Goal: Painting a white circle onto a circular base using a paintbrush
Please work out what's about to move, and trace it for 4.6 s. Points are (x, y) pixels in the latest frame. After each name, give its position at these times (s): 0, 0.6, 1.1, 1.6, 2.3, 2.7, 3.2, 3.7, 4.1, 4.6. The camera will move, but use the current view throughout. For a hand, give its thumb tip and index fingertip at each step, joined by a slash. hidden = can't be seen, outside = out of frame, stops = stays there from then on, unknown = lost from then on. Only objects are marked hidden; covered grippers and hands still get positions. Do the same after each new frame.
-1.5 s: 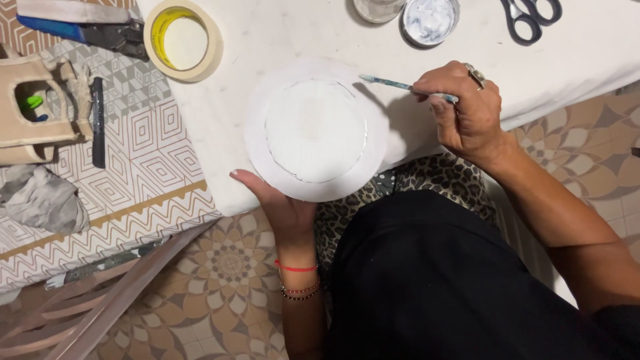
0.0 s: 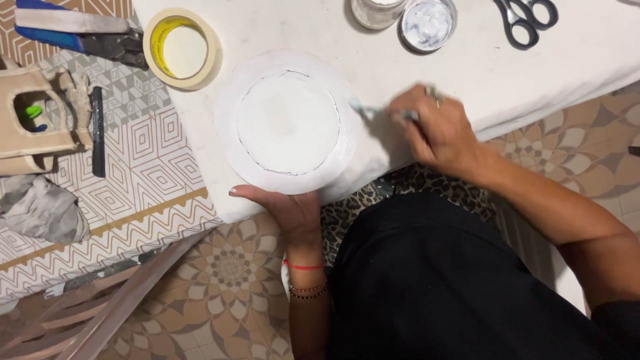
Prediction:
teal paintbrush: (388, 111) (362, 62) (364, 196) (410, 86) (396, 96) (375, 160) (376, 118) (350, 194) (391, 100) (338, 201)
left hand: (232, 189)/(272, 131) (230, 191)/(275, 128) (230, 192)/(274, 126) (222, 195)/(270, 129) (228, 191)/(258, 141) (229, 196)/(258, 141) (231, 187)/(259, 145) (239, 187)/(272, 138) (231, 186)/(263, 143) (239, 184)/(259, 146)
right hand: (397, 117)/(398, 116) (380, 61)/(371, 62) (386, 202)/(379, 199) (433, 84)/(421, 83) (415, 103)/(406, 97) (386, 168)/(385, 161) (392, 115)/(389, 115) (363, 207)/(357, 197) (403, 109)/(398, 105) (354, 211)/(346, 207)

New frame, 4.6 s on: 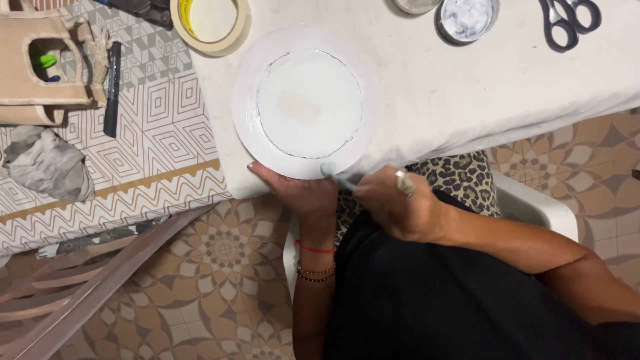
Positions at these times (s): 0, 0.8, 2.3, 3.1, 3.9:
round white plate: (307, 104) (331, 125) (302, 106) stops
teal paintbrush: (352, 187) (452, 102) (409, 54) (419, 61) (389, 48)
left hand: (256, 158)/(277, 123) (247, 154)/(284, 109) (260, 181)/(283, 132) (260, 178)/(277, 142) (252, 184)/(291, 121)
right hand: (368, 199)/(360, 195) (477, 115)/(466, 107) (426, 52)/(414, 54) (437, 65)/(426, 63) (404, 55)/(396, 49)

